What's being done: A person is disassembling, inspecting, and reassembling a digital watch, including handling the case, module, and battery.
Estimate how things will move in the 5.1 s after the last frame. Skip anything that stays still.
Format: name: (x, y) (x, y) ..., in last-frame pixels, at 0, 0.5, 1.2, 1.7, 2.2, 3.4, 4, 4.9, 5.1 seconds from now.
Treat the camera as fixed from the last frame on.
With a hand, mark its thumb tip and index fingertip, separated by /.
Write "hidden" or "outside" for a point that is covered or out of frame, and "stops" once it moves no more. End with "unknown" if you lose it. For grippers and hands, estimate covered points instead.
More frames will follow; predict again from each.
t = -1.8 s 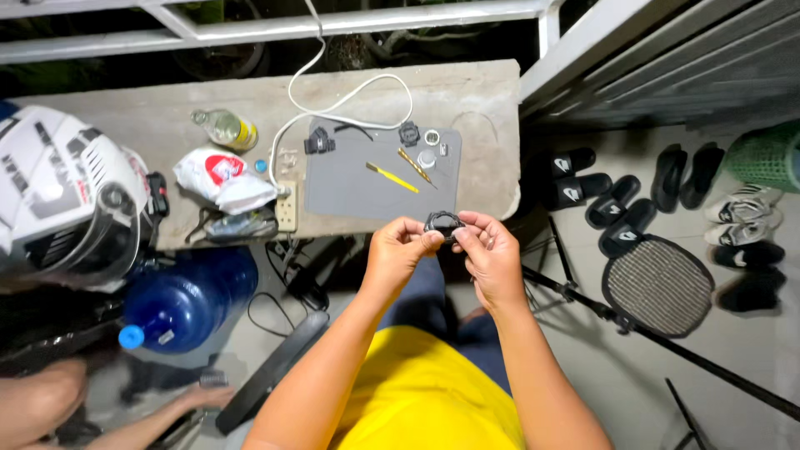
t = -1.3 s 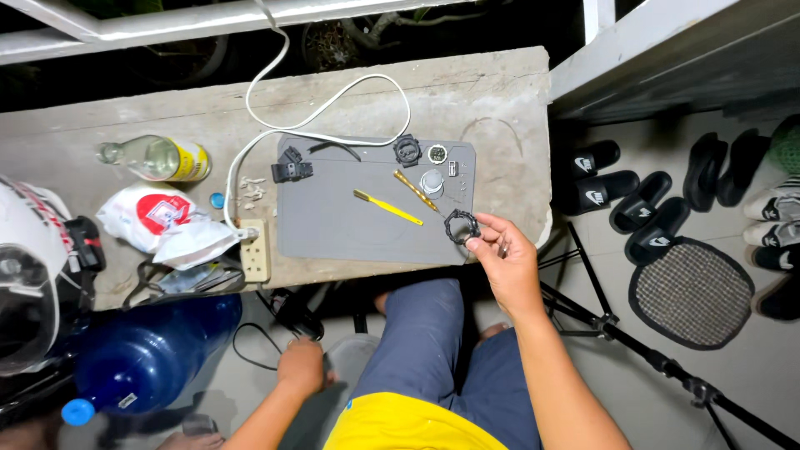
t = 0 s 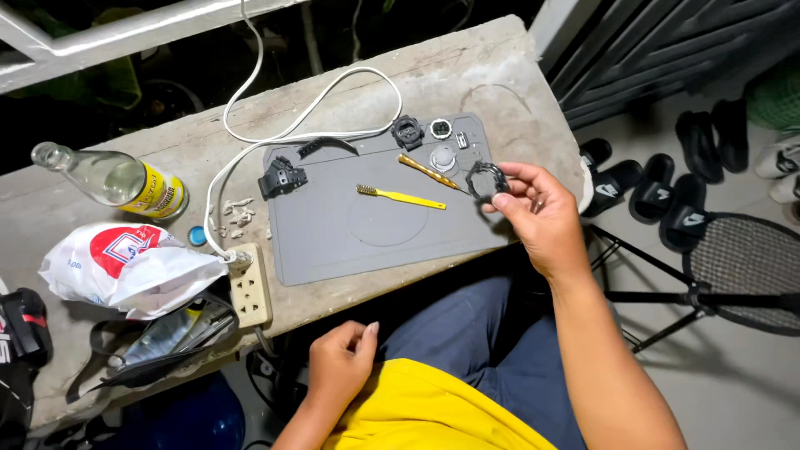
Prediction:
black watch bezel ring: (486, 183) (413, 227) (367, 236) stops
dark round watch case: (408, 131) (408, 131) (408, 131) (408, 131) (408, 131) (330, 178) (325, 178) (340, 198) (342, 198)
metal tweezers: (535, 200) hidden hidden hidden hidden (341, 215) stops
left hand: (375, 326)/(363, 353) (338, 263)/(344, 243) (314, 228)/(351, 219) (317, 220)/(316, 211) (340, 220)/(337, 211) (324, 217)/(322, 201) (319, 214)/(319, 204) (357, 224)/(356, 216) (356, 225)/(355, 215)
right hand: (496, 196)/(499, 169) (417, 239)/(408, 235) (349, 253)/(339, 251) (384, 226)/(374, 222) (384, 238)/(377, 221) (354, 203)/(346, 178) (345, 197)/(342, 175) (373, 226)/(375, 223) (375, 228)/(377, 226)

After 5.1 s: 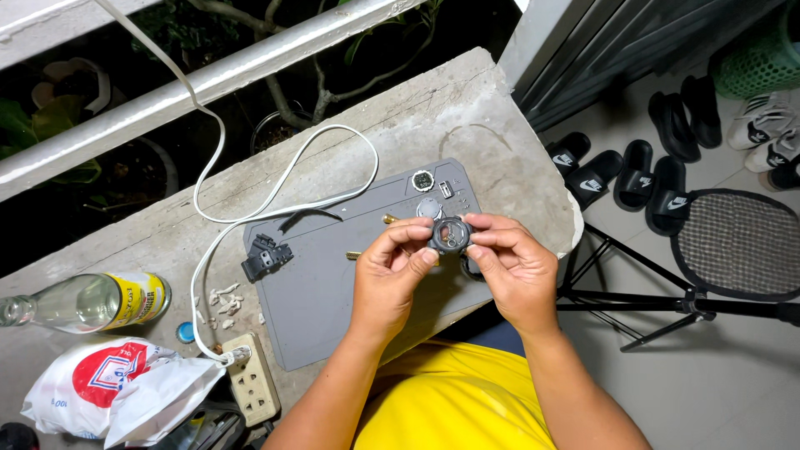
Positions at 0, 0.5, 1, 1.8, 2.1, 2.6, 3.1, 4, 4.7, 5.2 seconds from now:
black watch bezel ring: (470, 266) (470, 266) (491, 258) (480, 267) (481, 267) (489, 274) (495, 268) (485, 267) (469, 272) (478, 272)
dark round watch case: (450, 234) (427, 231) (416, 245) (454, 285) (442, 282) (423, 278) (429, 277) (426, 277) (417, 262) (416, 274)
left hand: (434, 249)/(425, 231) (416, 244)/(405, 219) (405, 250)/(402, 229) (462, 258)/(465, 259) (463, 261)/(460, 260) (413, 240)/(463, 239) (422, 240)/(434, 252) (415, 272)/(436, 239) (411, 259)/(421, 228) (412, 264)/(425, 241)
right hand: (472, 244)/(474, 238) (518, 237)/(519, 225) (491, 276)/(489, 270) (494, 274)/(495, 239) (482, 290)/(495, 242) (493, 294)/(512, 246) (497, 289)/(517, 247) (479, 286)/(504, 240) (464, 292)/(484, 245) (464, 290)/(492, 241)

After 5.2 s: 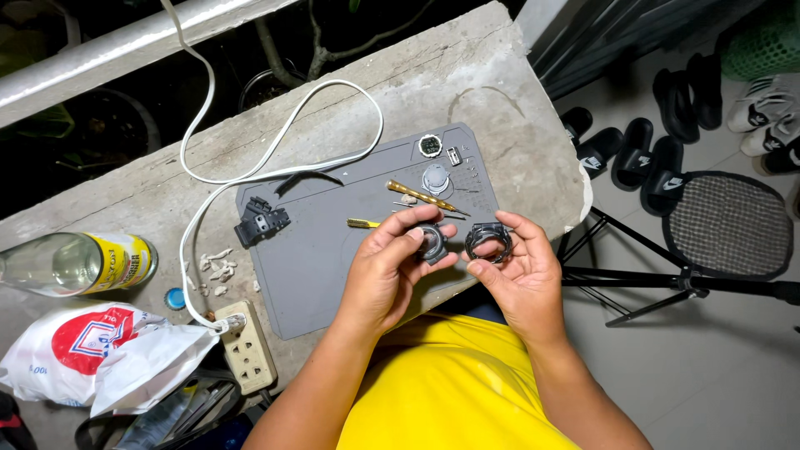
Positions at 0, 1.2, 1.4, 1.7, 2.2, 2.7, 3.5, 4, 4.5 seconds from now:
black watch bezel ring: (489, 244) (472, 267) (482, 256) (484, 254) (496, 257) (502, 228) (477, 231) (471, 224) (458, 234)
dark round watch case: (429, 243) (442, 233) (445, 234) (452, 241) (464, 259) (435, 232) (438, 231) stops
left hand: (420, 233)/(433, 210) (429, 235)/(429, 214) (434, 239)/(424, 218) (441, 252)/(423, 219) (452, 264)/(457, 250) (423, 238)/(426, 234) (450, 250)/(415, 207) (440, 245)/(437, 208) (444, 242)/(439, 208)
right hand: (471, 262)/(503, 212) (471, 257)/(461, 243) (479, 248)/(467, 231) (478, 244)/(467, 229) (481, 254)/(474, 259) (488, 206)/(465, 198) (475, 248)/(468, 205) (480, 246)/(473, 196) (464, 255)/(464, 219)

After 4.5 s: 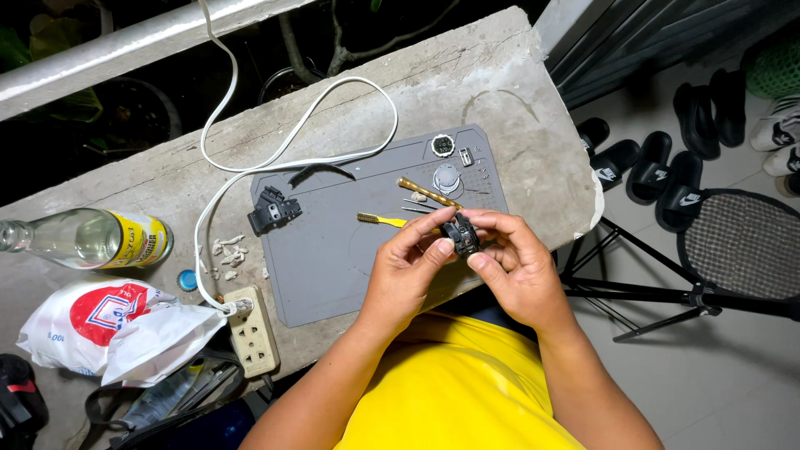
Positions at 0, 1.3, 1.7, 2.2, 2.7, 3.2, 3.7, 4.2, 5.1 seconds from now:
black watch bezel ring: (465, 234) (496, 228) (495, 231) (491, 240) (474, 235) (476, 236) (467, 243) (454, 244) (439, 244)
dark round watch case: (451, 233) (448, 230) (447, 230) (446, 234) (446, 231) (432, 240) (436, 245) (438, 247) (426, 245)
left hand: (451, 241)/(448, 207) (441, 230)/(437, 208) (444, 232)/(439, 208) (439, 234)/(437, 210) (453, 246)/(440, 208) (440, 249)/(432, 222) (449, 262)/(440, 230) (423, 228)/(443, 220) (409, 226)/(415, 223)
right hand: (470, 255)/(472, 219) (460, 241)/(471, 234) (467, 241)/(467, 234) (497, 250)/(481, 215) (485, 246)/(482, 209) (488, 240)/(483, 208) (479, 249)/(473, 215) (466, 253)/(463, 219) (453, 253)/(452, 223)

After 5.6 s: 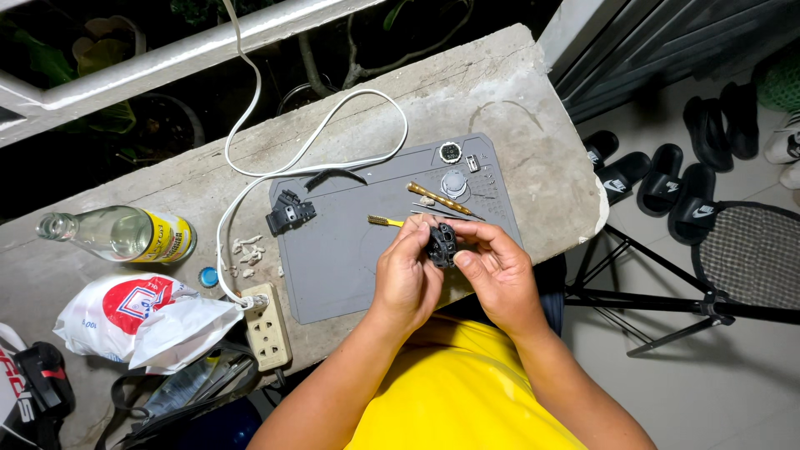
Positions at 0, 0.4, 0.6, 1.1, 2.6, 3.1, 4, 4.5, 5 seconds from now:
black watch bezel ring: (445, 245) (443, 246) (443, 247) (441, 249) (432, 258) (430, 248) (431, 256) (436, 253) (440, 242)
left hand: (421, 229)/(424, 226) (421, 228)/(423, 228) (420, 230)/(422, 230) (419, 228)/(424, 229) (424, 237)/(435, 234) (438, 252)/(440, 243) (420, 238)/(436, 230) (423, 236)/(432, 234) (440, 249)/(441, 206)
right hand: (457, 251)/(455, 222) (456, 252)/(454, 224) (456, 253)/(454, 224) (455, 253)/(454, 231) (442, 267)/(441, 246) (440, 274)/(444, 254) (432, 281)/(440, 247) (435, 267)/(441, 261) (441, 263)/(451, 247)

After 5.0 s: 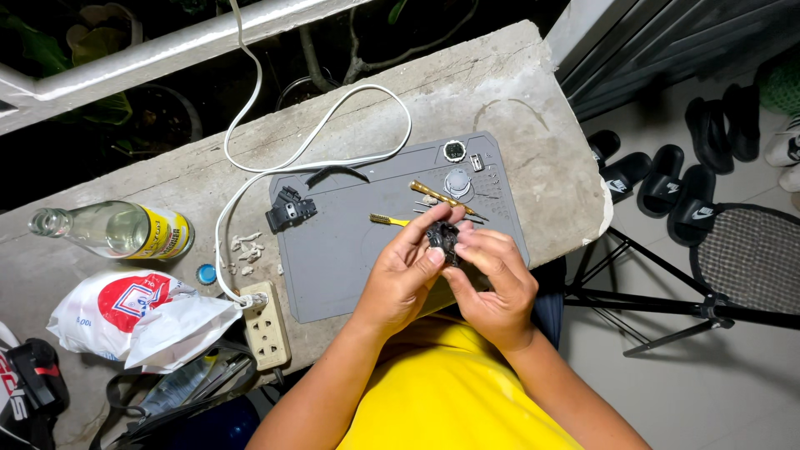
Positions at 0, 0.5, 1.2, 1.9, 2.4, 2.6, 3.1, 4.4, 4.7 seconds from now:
black watch bezel ring: (444, 241) (449, 249) (443, 256) (440, 266) (430, 270) (432, 269) (431, 270) (432, 279) (432, 271)
dark round watch case: (444, 241) (449, 250) (443, 256) (440, 266) (430, 270) (432, 269) (431, 270) (432, 279) (432, 271)
left hand: (444, 249)/(444, 205) (445, 260)/(442, 218) (443, 264)/(444, 236) (442, 269)/(447, 253) (434, 276)/(439, 266) (428, 271)/(436, 263) (429, 277)/(435, 258) (436, 279)/(444, 268) (426, 268)/(432, 260)
right hand: (444, 263)/(455, 248) (444, 268)/(468, 241) (452, 267)/(458, 249) (452, 272)/(460, 268) (443, 277)/(452, 273) (441, 282)/(452, 266) (443, 280)/(454, 273) (438, 288)/(450, 281) (442, 282)/(460, 274)

